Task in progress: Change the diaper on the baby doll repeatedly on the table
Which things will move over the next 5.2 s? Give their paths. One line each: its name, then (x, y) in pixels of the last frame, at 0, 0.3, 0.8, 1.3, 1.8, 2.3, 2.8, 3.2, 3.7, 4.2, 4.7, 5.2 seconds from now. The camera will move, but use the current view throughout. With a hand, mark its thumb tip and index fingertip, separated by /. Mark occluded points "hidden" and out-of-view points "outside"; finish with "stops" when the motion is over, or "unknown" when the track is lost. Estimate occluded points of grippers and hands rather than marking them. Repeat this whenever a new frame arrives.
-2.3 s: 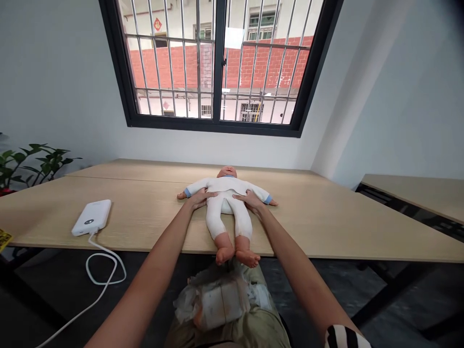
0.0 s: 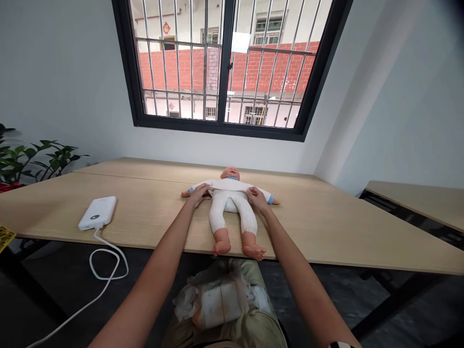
left hand: (213, 189)/(210, 190) (216, 195)/(213, 194) (218, 194)/(217, 188) (220, 190)/(218, 191) (219, 192)/(216, 192) (222, 194)/(221, 191) (219, 188)/(217, 191) (220, 190)/(217, 191) (219, 188)/(217, 191) (217, 190)/(216, 192) (220, 192)/(221, 194) (218, 188)/(220, 190)

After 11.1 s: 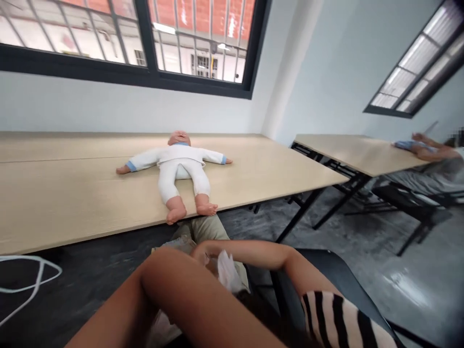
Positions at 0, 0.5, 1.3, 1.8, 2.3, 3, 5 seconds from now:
white disposable diaper: hidden hidden (193, 274) (195, 280) (189, 275) (126, 256) hidden

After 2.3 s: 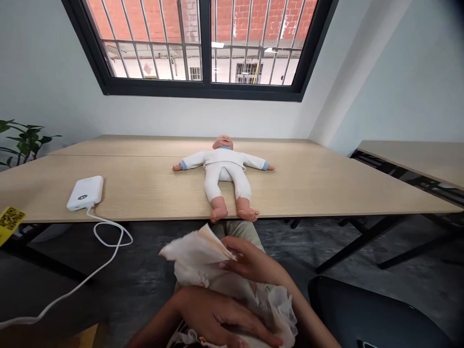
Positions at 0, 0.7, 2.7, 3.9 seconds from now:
white disposable diaper: (225, 277) (184, 243) hidden (249, 238)
left hand: outside/(288, 347) (259, 311)/(270, 294) (218, 200)/(217, 197) unknown

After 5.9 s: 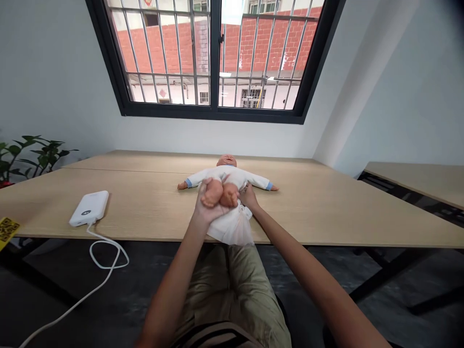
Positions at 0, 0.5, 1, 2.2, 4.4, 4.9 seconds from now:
white disposable diaper: hidden hidden hidden (228, 215) (231, 194) (232, 203)
left hand: (214, 177)/(230, 179) (218, 176)/(235, 177) (222, 205)/(236, 203) (204, 207)/(202, 206) (225, 179)/(225, 175) (243, 198)/(260, 193)

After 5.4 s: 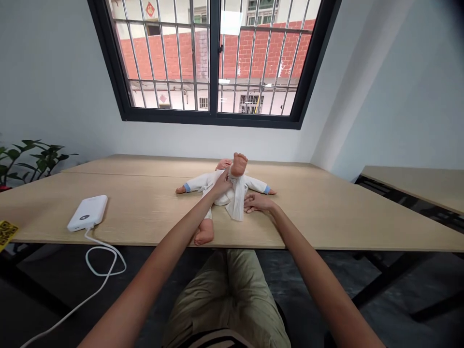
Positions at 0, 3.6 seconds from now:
left hand: (232, 183)/(237, 169) (231, 181)/(231, 176)
right hand: (241, 207)/(242, 202) (253, 193)/(256, 194)

